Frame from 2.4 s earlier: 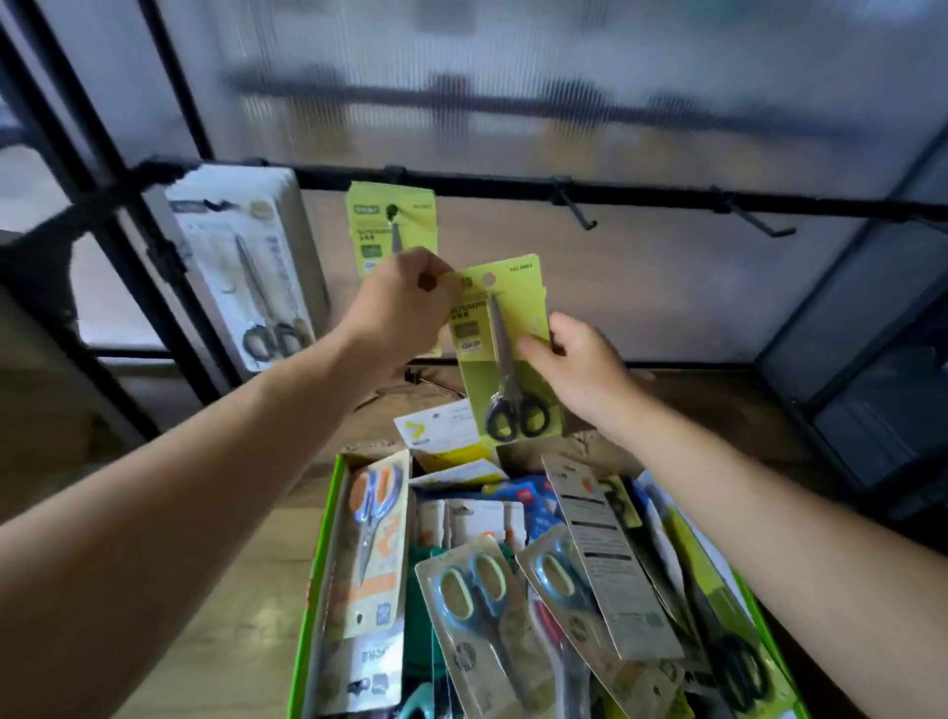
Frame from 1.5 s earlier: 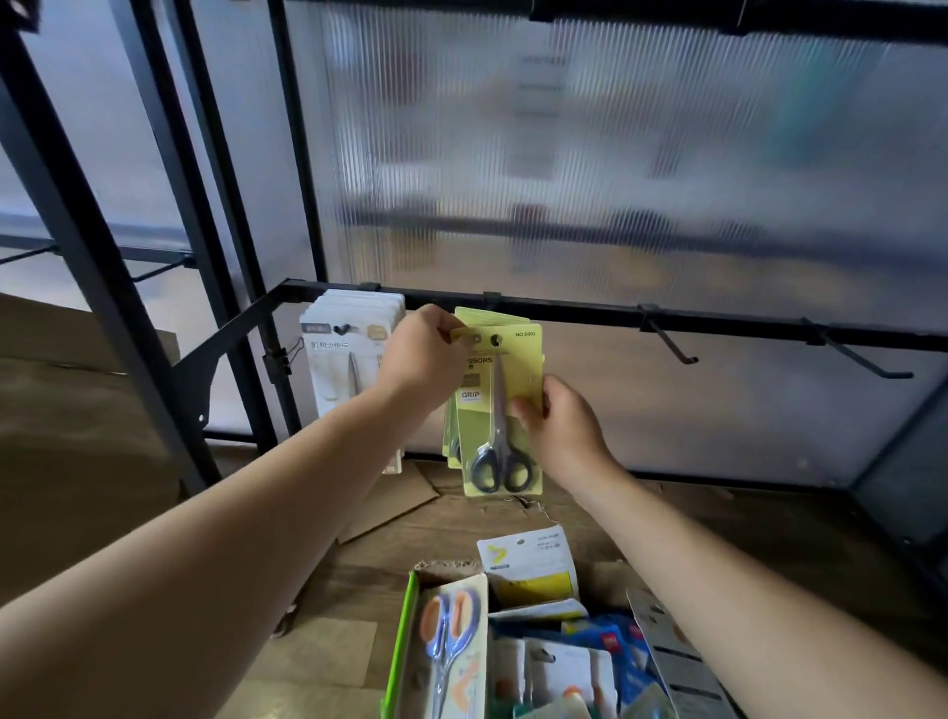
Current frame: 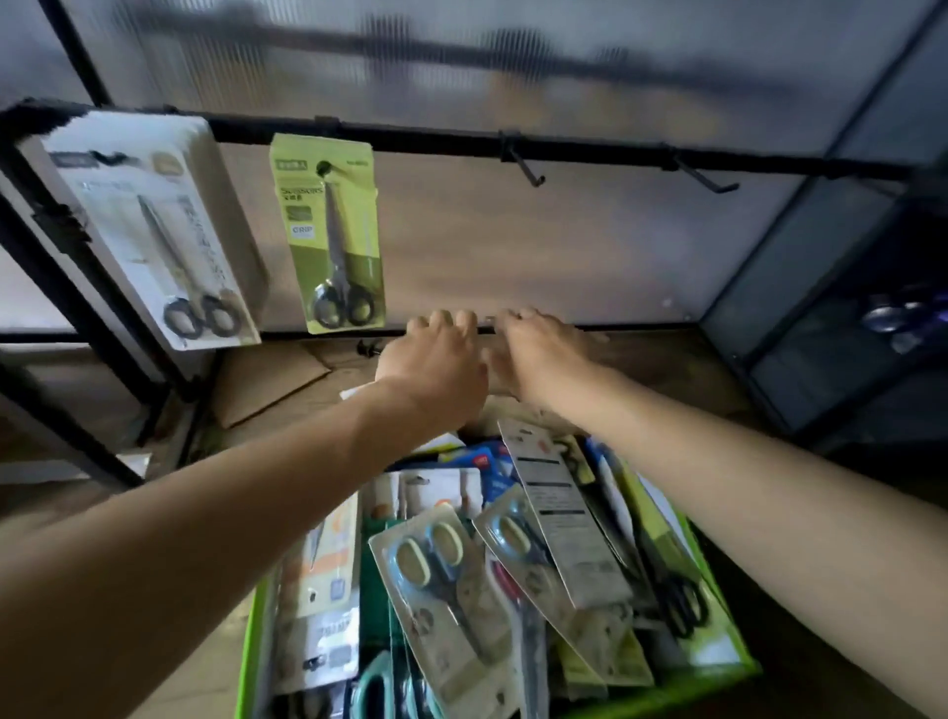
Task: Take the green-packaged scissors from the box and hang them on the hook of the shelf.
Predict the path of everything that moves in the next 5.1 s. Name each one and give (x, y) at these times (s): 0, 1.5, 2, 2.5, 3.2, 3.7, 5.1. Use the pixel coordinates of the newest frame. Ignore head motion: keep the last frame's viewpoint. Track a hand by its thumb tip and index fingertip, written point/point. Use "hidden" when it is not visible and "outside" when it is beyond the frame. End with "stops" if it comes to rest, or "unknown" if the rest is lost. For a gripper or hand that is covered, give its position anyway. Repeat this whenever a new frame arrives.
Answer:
green-packaged scissors: hidden (569, 464) (560, 459) (566, 433) (564, 306) (482, 268) (335, 251)
white scissors pack with printed back: (563, 511) (547, 536) (543, 525) (538, 524) (523, 496) stops
left hand: (481, 357)/(461, 322) (568, 506)/(555, 509) (555, 493)/(552, 498) (549, 480)/(545, 485) (491, 348)/(493, 369) (395, 244)/(405, 245) (267, 144)/(290, 140)
right hand: (489, 348)/(500, 328) (593, 496)/(601, 498) (573, 469)/(583, 461) (585, 432)/(592, 428) (663, 292)/(648, 286) (549, 296)/(568, 272) (354, 268)/(360, 261)

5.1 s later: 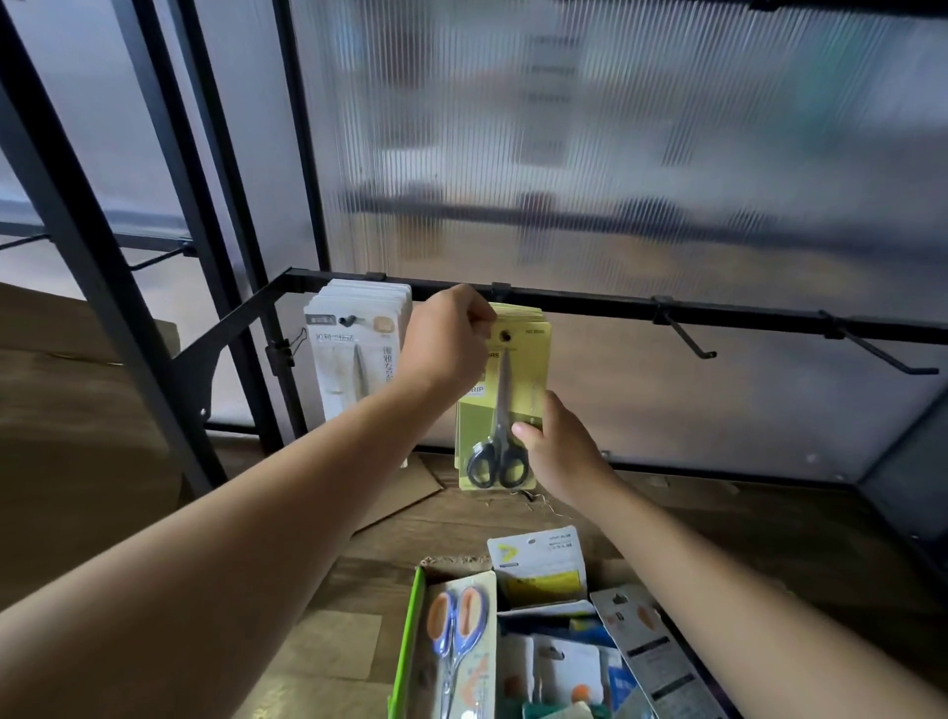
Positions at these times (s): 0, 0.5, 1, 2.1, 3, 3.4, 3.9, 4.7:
green-packaged scissors: hidden hidden hidden outside (912, 676) (770, 569) (625, 482) (507, 414)
white scissors pack with printed back: (659, 667) (659, 667) (659, 667) outside outside stops
left hand: (471, 319)/(487, 315) (475, 316)/(484, 311) (485, 431)/(470, 381) (789, 716)/(785, 662) (768, 602)/(747, 563) (675, 475)/(677, 476) (578, 400)/(583, 402) (469, 326)/(472, 317)
right hand: (516, 418)/(520, 410) (519, 404)/(540, 406) (552, 452)/(576, 439) outside (923, 660)/(928, 652) (797, 587)/(812, 577) (647, 467)/(649, 469) (544, 379)/(543, 380)

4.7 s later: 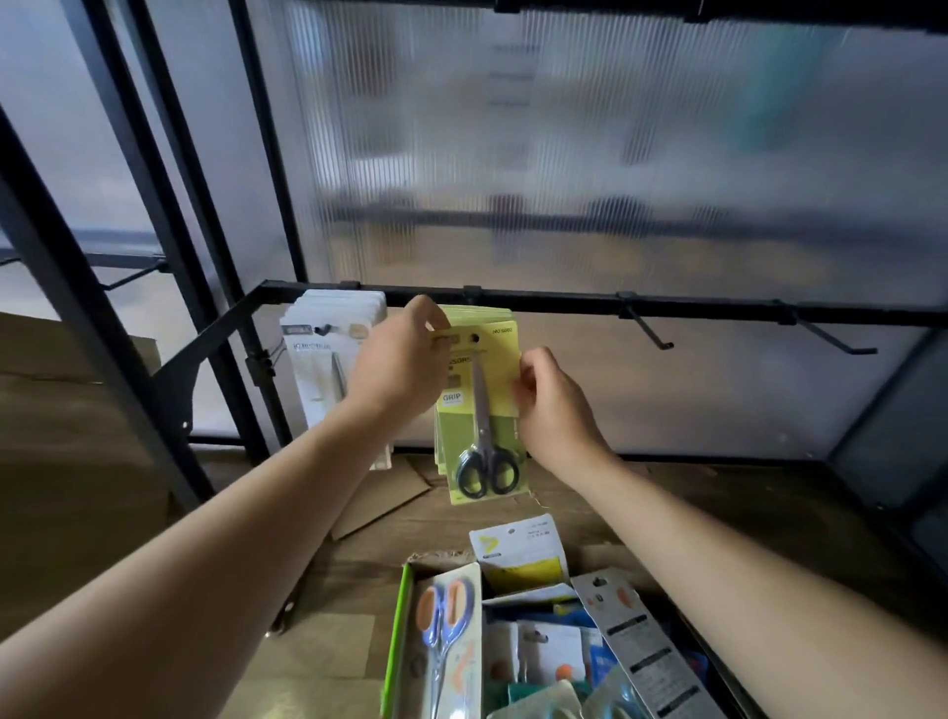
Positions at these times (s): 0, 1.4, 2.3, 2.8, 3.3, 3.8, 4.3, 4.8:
green-packaged scissors: hidden hidden hidden (760, 686) (725, 600) (629, 507) (532, 405) (490, 412)
white scissors pack with printed back: (644, 660) (644, 660) (664, 700) (665, 703) (654, 679) stops
left hand: (440, 328)/(444, 320) (631, 566)/(631, 509) outside (730, 718)/(725, 679) (712, 628)/(718, 614) (588, 441)/(600, 450) (480, 325)/(488, 335) (444, 325)/(450, 320)
right hand: (515, 376)/(515, 376) (642, 546)/(636, 517) outside (782, 682)/(756, 663) (700, 516)/(710, 540) (650, 432)/(655, 438) (544, 387)/(546, 388) (504, 393)/(516, 406)

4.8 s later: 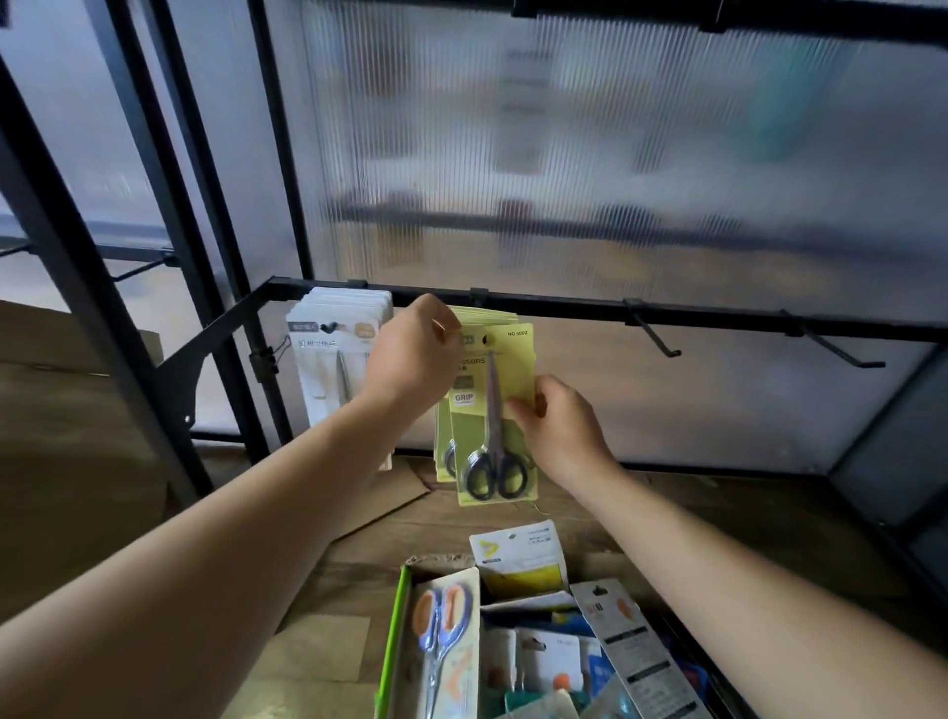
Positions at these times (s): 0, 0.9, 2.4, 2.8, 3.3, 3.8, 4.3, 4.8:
green-packaged scissors: (493, 415) (473, 394) (473, 394) (473, 394) (473, 394) (473, 394) (473, 394) hidden
green-packaged scissors: hidden hidden hidden hidden (691, 585) (581, 507) (509, 434) (465, 413)
green-packaged scissors: hidden hidden hidden (785, 718) (746, 622) (647, 545) (567, 479) (528, 457)
white scissors pack with printed back: (637, 660) (637, 660) outside outside (671, 705) stops
left hand: (450, 326)/(456, 321) (449, 355)/(438, 319) outside outside/(718, 687) (677, 562)/(687, 577) (581, 439)/(580, 469) (490, 348)/(505, 374) (452, 323)/(454, 342)
right hand: (508, 396)/(520, 410) (508, 410)/(535, 405) outside (749, 649)/(751, 660) (712, 496)/(718, 516) (646, 459)/(643, 460) (565, 396)/(558, 396) (522, 379)/(511, 376)

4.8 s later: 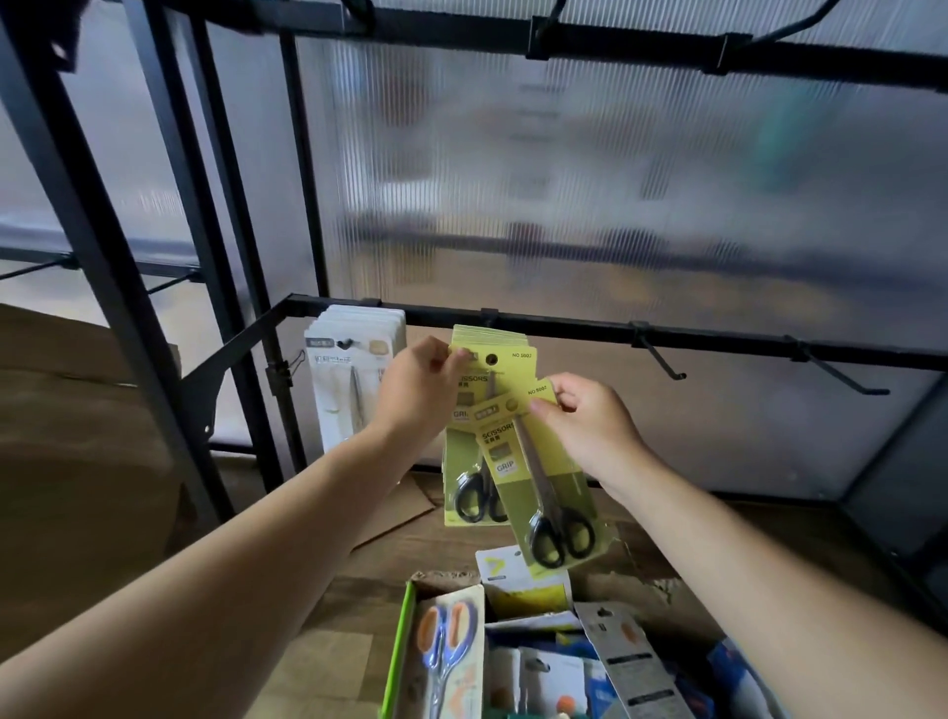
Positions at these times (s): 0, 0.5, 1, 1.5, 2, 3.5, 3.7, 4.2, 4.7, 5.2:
green-packaged scissors: (536, 474) (532, 476) (520, 458) (500, 439) (488, 430) (490, 414) stops
white scissors pack with printed back: (634, 674) (634, 674) (634, 674) (634, 674) (634, 674) (634, 674) (634, 674) outside outside outside
left hand: (464, 342)/(465, 360) (464, 341)/(455, 357) (462, 338)/(449, 350) (449, 361)/(454, 369) (464, 366)/(457, 361) (484, 448)/(463, 412) (543, 501)/(534, 454) outside/(712, 708) outside outside
right hand: (531, 398)/(520, 394) (526, 396)/(524, 406) (523, 387)/(529, 382) (518, 364)/(523, 361) (511, 364)/(527, 364) (541, 438)/(564, 415) (574, 486)/(586, 467) (706, 705)/(707, 711) outside outside

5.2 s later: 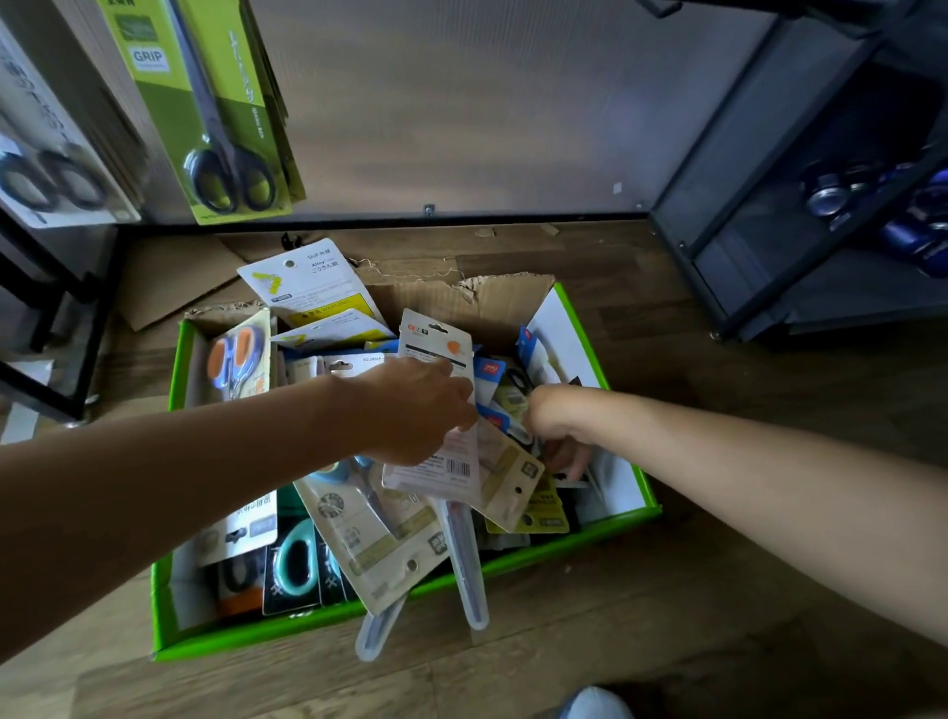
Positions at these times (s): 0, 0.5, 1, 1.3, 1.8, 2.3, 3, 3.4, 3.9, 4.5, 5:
green-packaged scissors: (542, 504) (552, 454) (592, 378) (605, 326) (575, 174) (439, 64) (148, 11) (142, 28) (153, 53) (97, 49) hidden
green-packaged scissors: (511, 400) (525, 379) (528, 342) (533, 303) (469, 262) (393, 216) (215, 203) (195, 215) (201, 225) (199, 105) (189, 93)
white scissors pack with printed back: (436, 412) (427, 399) (433, 404) (483, 367) stops
blue-handled scissors on beige card: (496, 471) (501, 449) (495, 460) (465, 429) stops
left hand: (451, 424)/(480, 418) (453, 425)/(508, 413) (459, 423)/(505, 384) (532, 302)/(534, 218) (466, 275)/(486, 250) (385, 186)/(404, 179) (208, 161)/(154, 75) (201, 171)/(169, 144) (204, 187)/(187, 159) (167, 34)/(144, 17) outside
right hand: (533, 438)/(549, 451) (544, 401)/(547, 410) (572, 323)/(581, 321) (553, 268)/(561, 265) (547, 124)/(513, 152) (481, 106)/(457, 104) (234, 26)/(247, 55) (224, 27)/(258, 65) (215, 36)/(246, 76) (247, 88)/(239, 85) (222, 73)/(231, 87)

